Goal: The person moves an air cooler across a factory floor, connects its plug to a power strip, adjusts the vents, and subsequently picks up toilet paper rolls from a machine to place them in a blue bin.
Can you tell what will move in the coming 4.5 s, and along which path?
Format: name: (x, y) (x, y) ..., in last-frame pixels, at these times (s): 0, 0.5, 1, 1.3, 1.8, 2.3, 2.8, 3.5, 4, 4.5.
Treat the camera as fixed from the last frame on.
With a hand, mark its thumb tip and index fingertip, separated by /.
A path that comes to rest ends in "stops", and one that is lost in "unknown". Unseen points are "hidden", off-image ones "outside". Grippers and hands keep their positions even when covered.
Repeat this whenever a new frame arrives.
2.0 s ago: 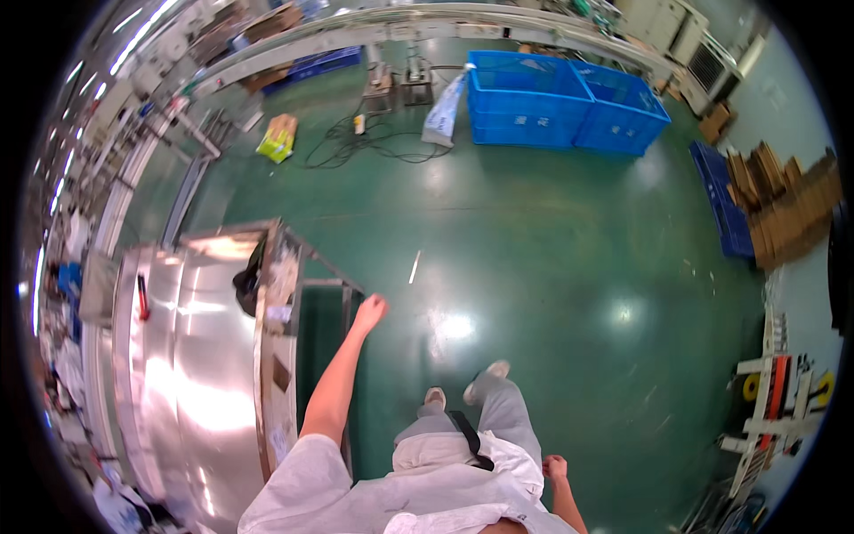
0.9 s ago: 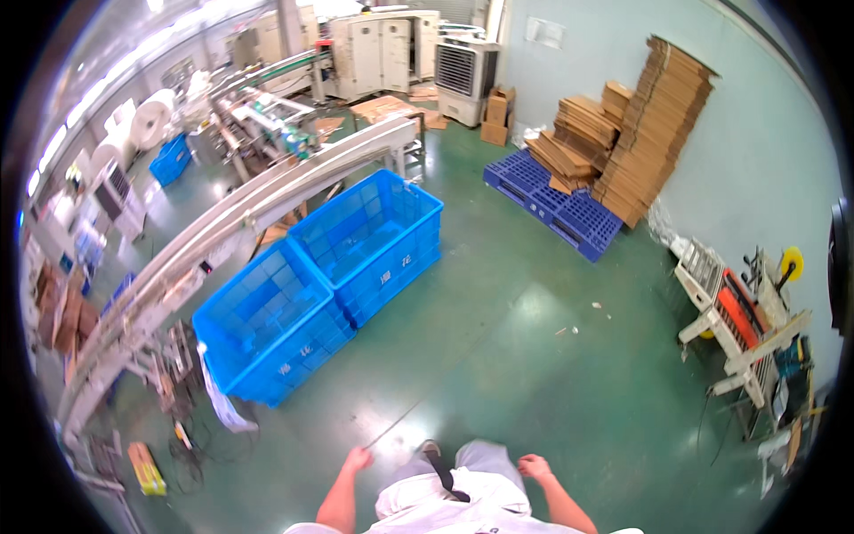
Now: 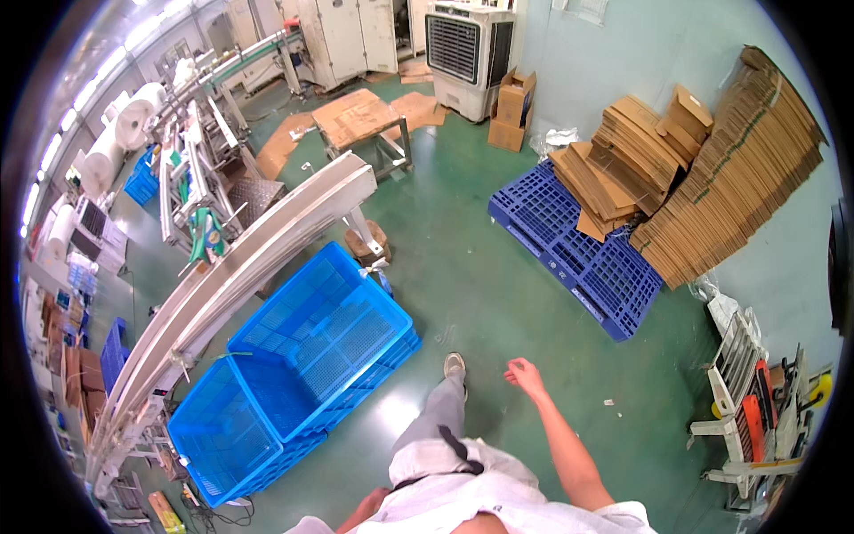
white power plug with cord: hidden hidden hidden hidden hidden hidden (424, 56) (410, 41) (391, 2) (415, 24)
left hand: (391, 489)/(391, 491) (433, 224)/(435, 229) (415, 267)/(413, 274) (421, 224)/(424, 231) (401, 91)/(404, 94) (396, 143)/(398, 150) (410, 82)/(413, 80) (408, 69)/(406, 70) (385, 5)/(387, 10) outside/(409, 2)
right hand: (511, 369)/(510, 369) (549, 353)/(547, 359) (510, 173)/(509, 179) (473, 126)/(472, 131) (497, 95)/(495, 96) (500, 81)/(502, 82) (454, 52)/(451, 56) (494, 7)/(490, 6) (464, 36)/(463, 40) (504, 25)/(509, 31)

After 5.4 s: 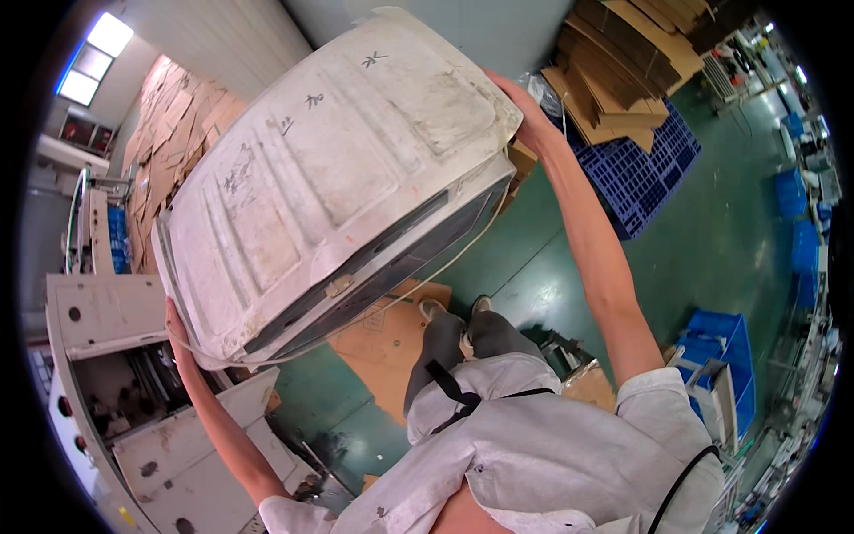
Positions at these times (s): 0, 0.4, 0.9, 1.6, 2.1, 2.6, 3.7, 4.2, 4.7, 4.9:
white air cooler: (340, 214) (359, 208) (403, 255) (440, 281) (495, 328) (534, 311) (656, 346) (665, 332) (684, 323) (700, 316)
white power plug with cord: (200, 358) (170, 340) (143, 269) (148, 301) (188, 316) (261, 287) (502, 346) (478, 346) (490, 309) (564, 286)
left hand: (167, 295)/(179, 290) (158, 271)/(177, 269) (165, 207)/(190, 211) (160, 226)/(189, 216) (195, 255)/(236, 238) (272, 252)/(304, 226) (535, 374)/(599, 293) (529, 341)/(557, 258) (570, 286)/(574, 220) (632, 275)/(632, 216)
right hand: (491, 73)/(468, 71) (552, 168)/(527, 144) (593, 382)/(579, 337) (701, 399)/(686, 354) (721, 448)/(724, 406) (721, 459)/(722, 421) (673, 495)/(677, 456) (680, 482)/(679, 456) (711, 453)/(709, 433) (736, 432)/(731, 416)

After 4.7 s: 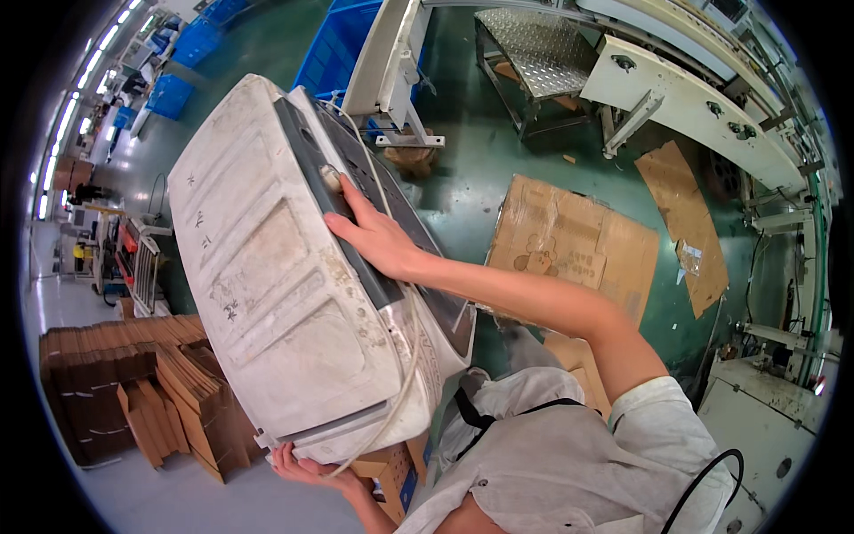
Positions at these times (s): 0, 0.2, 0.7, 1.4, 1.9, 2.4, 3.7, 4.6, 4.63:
white air cooler: (307, 274) (296, 256) (251, 215) (217, 153) (203, 136) (193, 137) (166, 121) (147, 124) (145, 124)
white power plug with cord: (336, 470) (310, 445) (243, 382) (203, 254) (172, 264) (138, 272) (133, 237) (135, 220) (137, 221)
left hand: (301, 460)/(289, 446) (281, 434)/(270, 421) (217, 371)/(213, 359) (191, 238)/(186, 237) (155, 247)/(156, 243) (134, 242)/(132, 237) (119, 217)/(130, 213) (127, 209)/(134, 205) (129, 208)/(137, 206)
right hand: (329, 216)/(347, 177) (304, 184)/(325, 152) (255, 148)/(281, 123) (250, 63)/(263, 58) (208, 95)/(226, 81) (175, 131)/(199, 108) (215, 54)/(228, 47) (153, 155)/(152, 139) (152, 156)/(150, 140)

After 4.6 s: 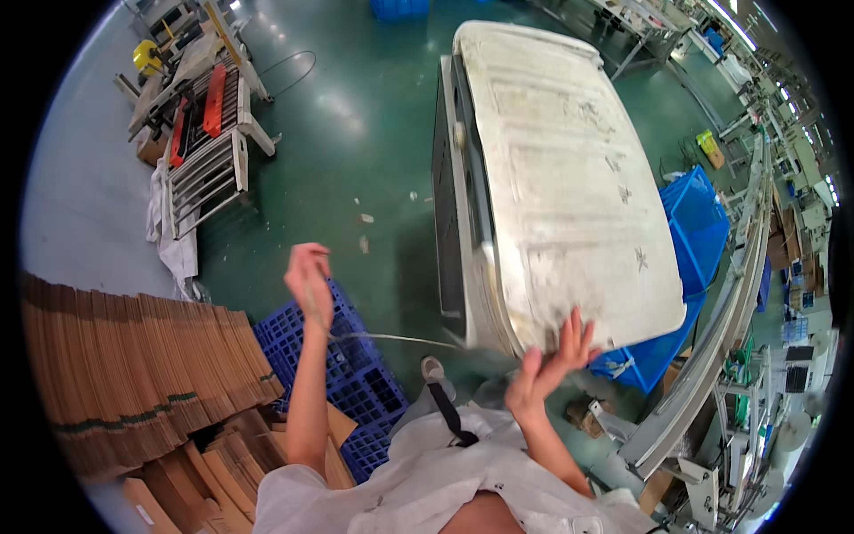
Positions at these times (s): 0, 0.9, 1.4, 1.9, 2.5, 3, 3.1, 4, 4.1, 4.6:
white air cooler: (558, 198) (452, 152) (469, 133) (519, 104) (565, 72) (616, 75) (624, 74) (667, 75) (675, 80) (682, 73)
white power plug with cord: (318, 314) (299, 253) (291, 135) (369, 59) (466, 22) (546, 12) (554, 14) (635, 31) (644, 37) (659, 40)
left hand: (303, 248)/(323, 252) (297, 176)/(305, 156) (316, 97)/(330, 83) (398, 40)/(409, 31) outside (569, 2)/(578, 3) (582, 3)/(590, 4) (649, 22)/(653, 24) (656, 29)/(660, 31) (670, 31)/(672, 33)
right hand: (532, 346)/(568, 318) (547, 251)/(569, 219) (506, 206)/(546, 208) (529, 156)/(548, 148) (576, 75)/(591, 76) (635, 76)/(642, 75) (647, 75)/(652, 74) (696, 81)/(697, 79) (702, 86)/(703, 84) (710, 80)/(709, 79)

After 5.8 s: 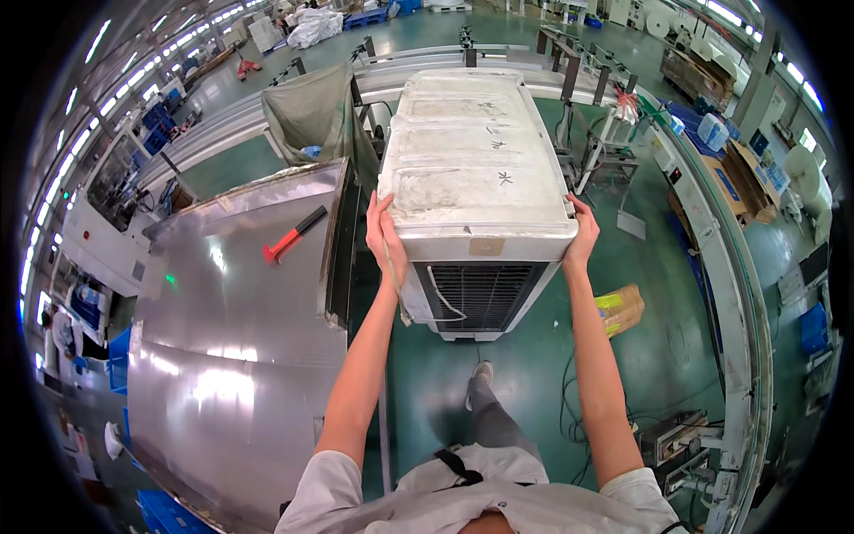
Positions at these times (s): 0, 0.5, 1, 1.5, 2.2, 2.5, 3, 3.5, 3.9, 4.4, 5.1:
white air cooler: (474, 203) (465, 171) (440, 197) stops
white power plug with cord: (404, 315) (400, 248) (406, 313) (550, 408) (678, 442) (656, 387) (680, 412) (702, 434) (713, 438) (720, 442) (715, 446)
left hand: (386, 215)/(393, 198) (380, 166)/(385, 155) (389, 286)/(388, 299) (507, 463)/(510, 453) (623, 424)/(611, 437) (654, 390)/(651, 400) (676, 409)/(673, 419) (699, 432)/(698, 442) (714, 434)/(709, 451) (722, 441)/(711, 456) (715, 442)/(707, 459)
right hand: (580, 216)/(568, 200) (555, 176)/(545, 162) (500, 385)/(497, 386) (556, 425)/(522, 420) (625, 448)/(613, 453) (616, 442)/(607, 444) (680, 435)/(672, 431) (707, 437)/(701, 431) (716, 441)/(712, 434) (720, 447)/(722, 433) (719, 451)/(718, 438)

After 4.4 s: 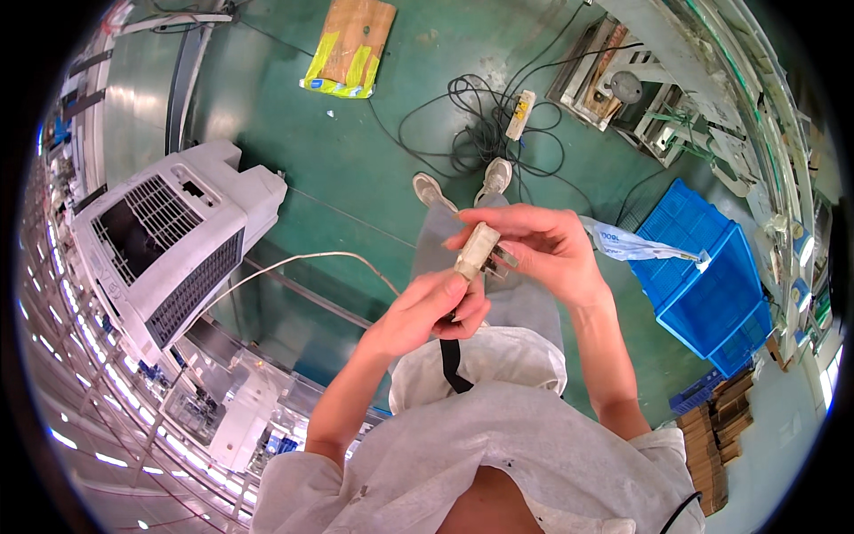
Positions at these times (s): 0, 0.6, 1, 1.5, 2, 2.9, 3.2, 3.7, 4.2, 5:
white power plug with cord: (478, 250) (450, 282) (439, 273) (441, 269) (395, 260) (475, 168) (455, 151) (458, 151) (470, 159) (477, 155)
white power strip with yellow plugs: (520, 115) (520, 115) (520, 115) (520, 115) (520, 115) (520, 115) (532, 112) (526, 116) (492, 141) (487, 143)
left hand: (456, 270)/(449, 315) (421, 290)/(450, 317) (415, 288)/(442, 310) (437, 294)/(430, 289) (390, 276)/(386, 244) (472, 174)/(472, 163) (453, 157)/(452, 147) (454, 152)/(463, 148) (466, 166)/(468, 152) (475, 161)/(476, 148)
right hand: (501, 254)/(468, 217) (472, 291)/(455, 249) (461, 285)/(444, 242) (451, 295)/(444, 241) (404, 276)/(394, 249) (517, 148)/(526, 141) (521, 131)/(535, 129) (539, 133)/(525, 127) (501, 159)/(497, 152) (497, 160)/(493, 153)

